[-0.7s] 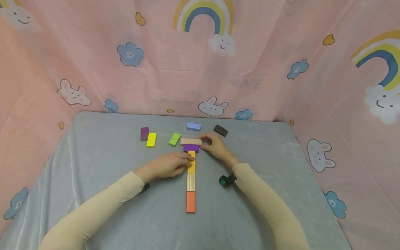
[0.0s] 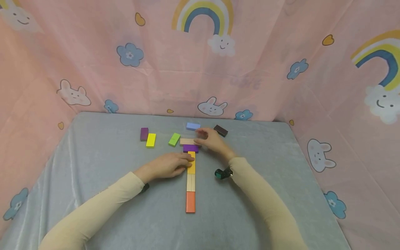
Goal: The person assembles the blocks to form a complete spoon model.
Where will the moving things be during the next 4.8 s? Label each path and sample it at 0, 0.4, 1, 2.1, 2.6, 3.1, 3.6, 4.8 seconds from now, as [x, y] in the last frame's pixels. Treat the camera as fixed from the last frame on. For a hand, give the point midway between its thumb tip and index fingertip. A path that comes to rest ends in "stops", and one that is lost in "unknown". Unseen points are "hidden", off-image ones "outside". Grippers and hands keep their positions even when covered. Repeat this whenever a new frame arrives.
green block: [174, 139] [174, 139] [174, 139] [174, 139] [175, 139] [175, 137] [186, 132] [201, 132]
left hand: [195, 167] [194, 168] [196, 174] [189, 183] stops
right hand: [201, 136] [194, 134] [194, 136] [183, 140] [183, 140] [183, 138] [194, 134] [209, 132]

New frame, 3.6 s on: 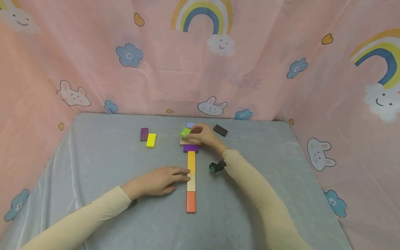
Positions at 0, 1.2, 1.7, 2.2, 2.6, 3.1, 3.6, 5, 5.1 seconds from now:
green block: [186, 132] [201, 131] stops
right hand: [194, 133] [209, 132] [208, 133] [208, 134] [208, 134] [208, 134] [209, 128] [204, 122] [204, 122]

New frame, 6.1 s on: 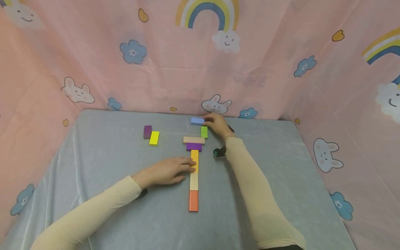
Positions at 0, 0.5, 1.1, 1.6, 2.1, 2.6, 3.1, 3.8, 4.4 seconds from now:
light blue block: [198, 121] [197, 120] [193, 128] [194, 132] stops
right hand: [208, 121] [208, 120] [205, 128] [205, 132] [205, 133] [205, 133] [205, 133] [205, 133] [220, 126]

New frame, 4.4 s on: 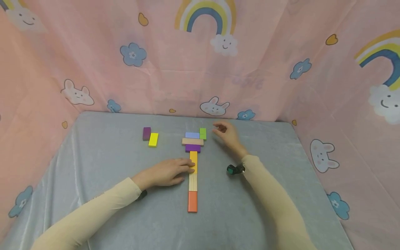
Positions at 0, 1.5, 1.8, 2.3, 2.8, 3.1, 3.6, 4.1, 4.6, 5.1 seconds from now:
dark brown block: [223, 128] [226, 130] [226, 130] [226, 130] [226, 130] [225, 130] [222, 129] [211, 127] [202, 126] [197, 126]
right hand: [219, 127] [235, 133] [235, 133] [235, 133] [235, 133] [235, 132] [232, 131] [221, 129] [213, 127] [208, 127]

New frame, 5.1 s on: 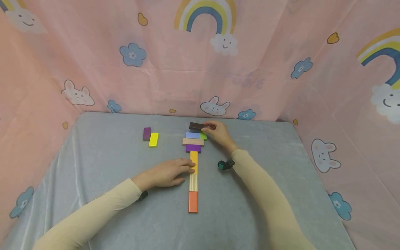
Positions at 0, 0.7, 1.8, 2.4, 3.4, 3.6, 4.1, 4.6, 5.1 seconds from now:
right hand: [208, 127] [205, 127] [204, 128] [204, 129] [204, 129] [205, 129] [205, 129] [207, 135] [204, 155]

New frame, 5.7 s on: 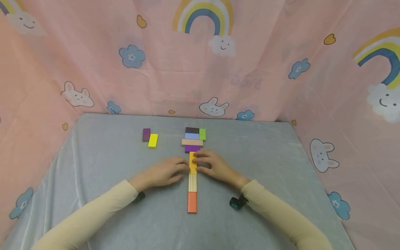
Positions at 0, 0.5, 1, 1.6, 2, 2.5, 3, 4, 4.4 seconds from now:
bright yellow block: [153, 141] [153, 141] [153, 141] [153, 140] [161, 135] [175, 131] [180, 132] stops
left hand: [192, 173] [180, 156] [162, 139] [158, 141] [166, 136] [179, 132] [185, 132] stops

